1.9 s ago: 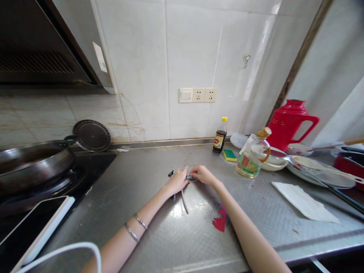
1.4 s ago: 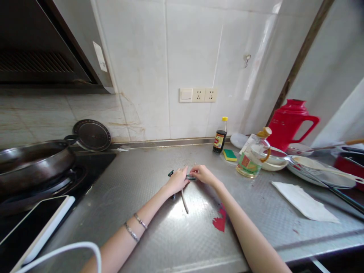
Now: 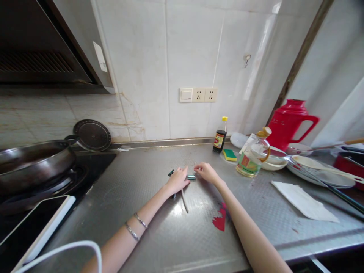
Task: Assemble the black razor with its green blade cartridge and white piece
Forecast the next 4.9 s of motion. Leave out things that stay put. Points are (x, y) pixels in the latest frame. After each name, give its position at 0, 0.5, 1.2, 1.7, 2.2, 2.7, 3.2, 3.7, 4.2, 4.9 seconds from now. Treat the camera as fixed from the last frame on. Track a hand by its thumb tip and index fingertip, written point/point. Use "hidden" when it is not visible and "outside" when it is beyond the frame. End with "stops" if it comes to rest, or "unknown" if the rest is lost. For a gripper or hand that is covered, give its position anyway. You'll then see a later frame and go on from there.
black and silver razor handle: (173, 184) (173, 184) (174, 185) (174, 176) (195, 177) (215, 182) (215, 181) (217, 184) stops
white toothbrush: (184, 199) (184, 199) (184, 199) (184, 199) (184, 199) (184, 195) (182, 194) (198, 188) (213, 185) (226, 187)
left hand: (189, 181)/(189, 168) (186, 173)/(187, 171) (178, 193)/(171, 195) (175, 184)/(172, 188) (198, 184)/(191, 188) (184, 194)/(179, 194) (181, 192)/(179, 192) (195, 187)/(193, 188) (204, 187)/(198, 186) (192, 184)/(187, 175)
right hand: (196, 170)/(194, 171) (198, 168)/(196, 169) (197, 167)/(195, 169) (184, 171)/(188, 179) (193, 176)/(196, 185) (213, 179)/(216, 185) (213, 179)/(217, 184) (197, 178)/(202, 189) (210, 175)/(213, 183) (220, 179)/(225, 184)

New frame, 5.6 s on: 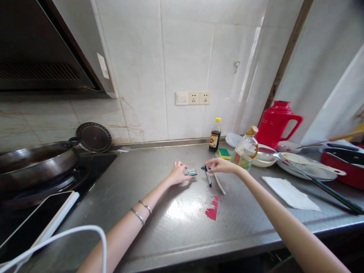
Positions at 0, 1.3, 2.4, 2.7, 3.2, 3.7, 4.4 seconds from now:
green blade cartridge in clear case: (192, 172) (225, 173) stops
left hand: (193, 178)/(189, 170) (213, 188)/(209, 184) (170, 175)/(172, 173) (166, 175)/(164, 169) (163, 176)/(164, 171) (157, 175)/(158, 171) (157, 175)/(157, 170)
right hand: (210, 172)/(205, 166) (228, 180)/(221, 169) (186, 168)/(185, 170) (183, 175)/(182, 169) (183, 176)/(182, 171) (183, 176)/(182, 172) (204, 165)/(205, 166)

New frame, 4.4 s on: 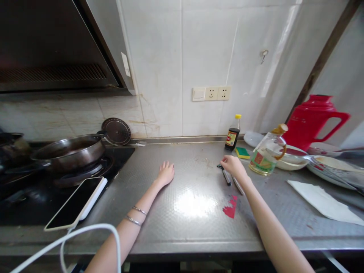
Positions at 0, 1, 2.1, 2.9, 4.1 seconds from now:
black and silver razor handle: (225, 174) (215, 166) (192, 166) (176, 167) (176, 169)
white toothbrush: (238, 187) (238, 187) (238, 187) (238, 187) (235, 178)
left hand: (173, 169)/(173, 164) (172, 169)/(173, 165) (195, 165)/(192, 173) (177, 165)/(175, 169) (173, 165)/(173, 169)
right hand: (222, 162)/(222, 164) (217, 169)/(219, 172) (194, 172)/(192, 170) (204, 161)/(202, 158) (234, 176)/(238, 180)

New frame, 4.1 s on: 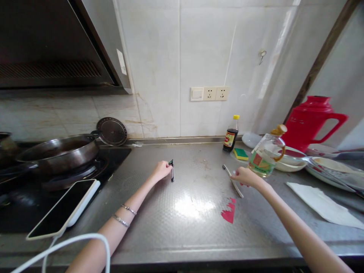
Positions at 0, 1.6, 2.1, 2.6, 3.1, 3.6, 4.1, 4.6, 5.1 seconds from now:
white toothbrush: (233, 180) (189, 170) (185, 173) (186, 174) (185, 171) stops
green blade cartridge in clear case: (242, 175) (242, 175) (242, 175) (241, 175) (241, 175) (236, 171) (201, 165) (196, 166) (196, 166)
left hand: (170, 167)/(169, 171) (189, 164)/(187, 163) (186, 167)/(184, 164) (186, 164)/(184, 165) (182, 158)/(180, 162) (161, 158)/(161, 163) (165, 165)/(164, 171) (174, 168)/(171, 172) (162, 163)/(160, 163)
right hand: (232, 178)/(237, 182) (203, 174)/(205, 181) (217, 173)/(218, 181) (232, 172)/(231, 172) (247, 180)/(236, 171) (240, 175)/(232, 164) (206, 169)/(198, 155) (200, 171)/(193, 158) (207, 164)/(203, 159)

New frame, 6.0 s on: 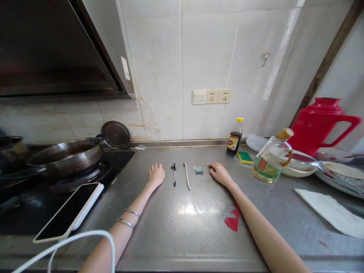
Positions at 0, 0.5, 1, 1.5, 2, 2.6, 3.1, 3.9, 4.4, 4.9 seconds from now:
black and silver razor handle: (175, 175) (175, 175) (175, 173) (176, 163) (180, 164) (183, 173) (183, 174) (182, 178) (193, 166) (188, 168)
bare green blade cartridge: hidden hidden hidden hidden hidden (177, 163) (176, 166) (174, 172) (175, 177) hidden
left hand: (162, 169)/(161, 166) (169, 170)/(168, 172) (177, 179)/(174, 181) (177, 167)/(176, 174) (180, 167)/(179, 174) (162, 160)/(166, 168) (166, 163)/(175, 165) (169, 163)/(179, 165) (170, 163)/(177, 165) (186, 173)/(184, 165)
right hand: (212, 169)/(208, 167) (212, 170)/(207, 167) (211, 169)/(207, 167) (207, 166)/(202, 162) (183, 157)/(178, 161) (182, 163)/(178, 167) unknown

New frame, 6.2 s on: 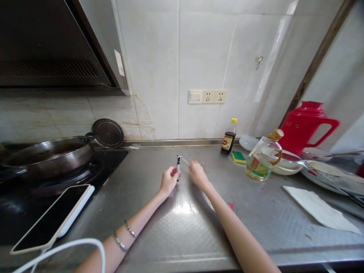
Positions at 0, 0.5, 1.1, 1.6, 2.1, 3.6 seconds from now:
white toothbrush: (190, 166) (204, 157) (197, 160) stops
right hand: (191, 168)/(187, 166) (211, 163)/(204, 157) (208, 166)/(198, 160) stops

